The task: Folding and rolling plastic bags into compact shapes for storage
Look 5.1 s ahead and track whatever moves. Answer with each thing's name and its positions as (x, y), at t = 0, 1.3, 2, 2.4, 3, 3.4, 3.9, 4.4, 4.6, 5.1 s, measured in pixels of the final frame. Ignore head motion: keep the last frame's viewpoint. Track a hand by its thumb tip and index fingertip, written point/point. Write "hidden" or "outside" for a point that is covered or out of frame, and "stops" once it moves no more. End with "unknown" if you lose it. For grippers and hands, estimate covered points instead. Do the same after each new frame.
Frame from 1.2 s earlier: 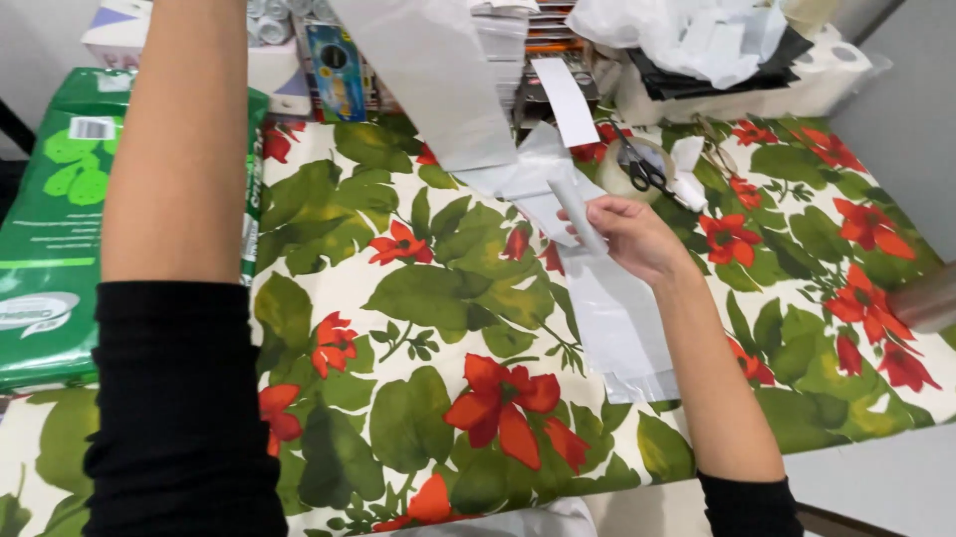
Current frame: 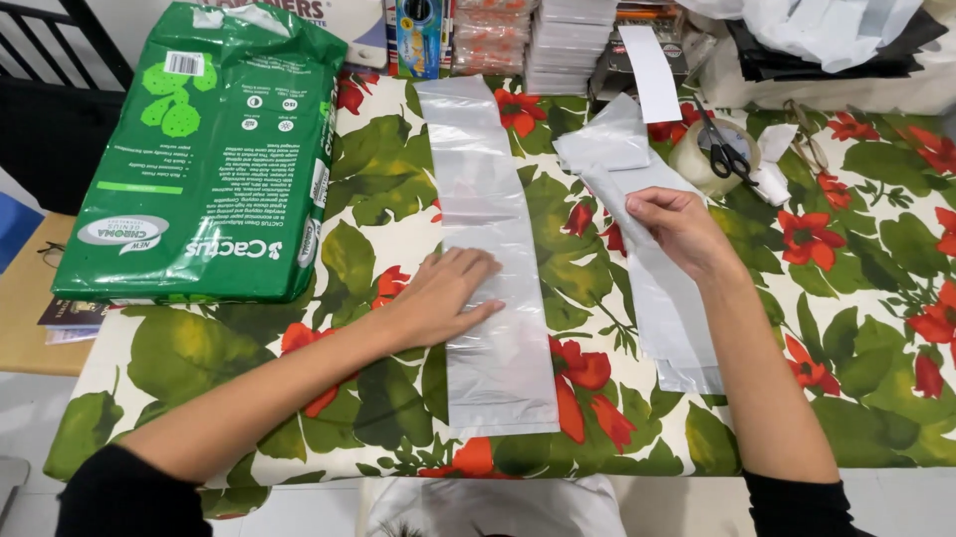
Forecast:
long folded translucent plastic bag: (487, 246) (498, 178) stops
small rolled plastic bag: (633, 222) (509, 245) (506, 249) (505, 249) (502, 250) (509, 254) stops
left hand: (496, 305)/(498, 273) (496, 239)/(501, 233) (488, 248)/(493, 228) (489, 249)/(491, 231) (485, 250)/(488, 238) (494, 288)/(484, 264) (501, 265)/(489, 261) stops
right hand: (628, 205)/(622, 200) (517, 246)/(517, 235) (514, 251)/(510, 228) (513, 249)/(513, 238) (514, 253)/(515, 241) (515, 253)/(515, 241) (516, 254)/(515, 241) (517, 257)/(516, 245) (514, 257)/(513, 246) (519, 242)/(518, 232)

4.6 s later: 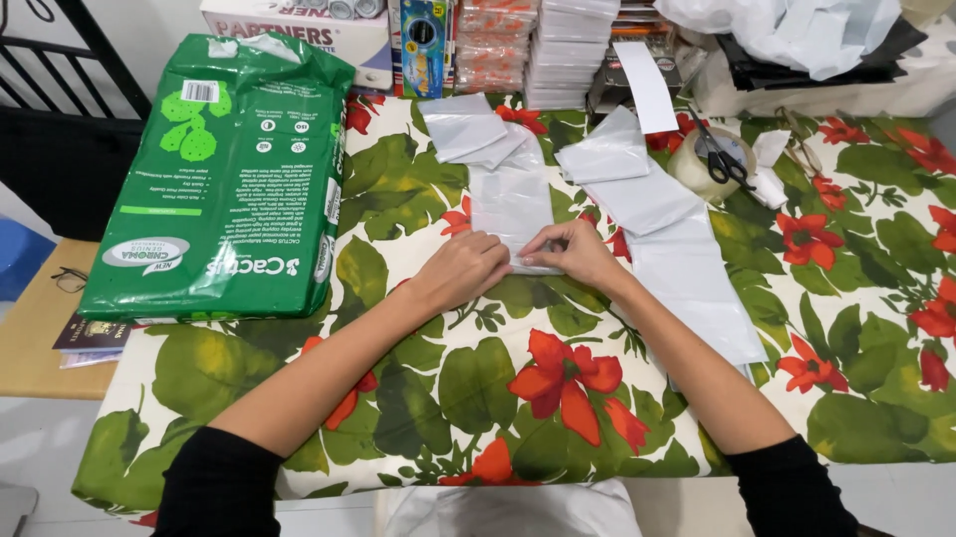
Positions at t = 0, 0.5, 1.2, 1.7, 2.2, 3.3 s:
left hand: (510, 266)/(495, 264) (507, 268)/(497, 265) (507, 263)/(513, 246) (488, 258)/(511, 261) (468, 242)/(495, 239) (500, 268)/(520, 246)
right hand: (524, 266)/(523, 255) (529, 251)/(527, 241) (543, 264)/(541, 255) (543, 262)/(542, 253) (544, 263)/(543, 254) (538, 275)/(536, 261)

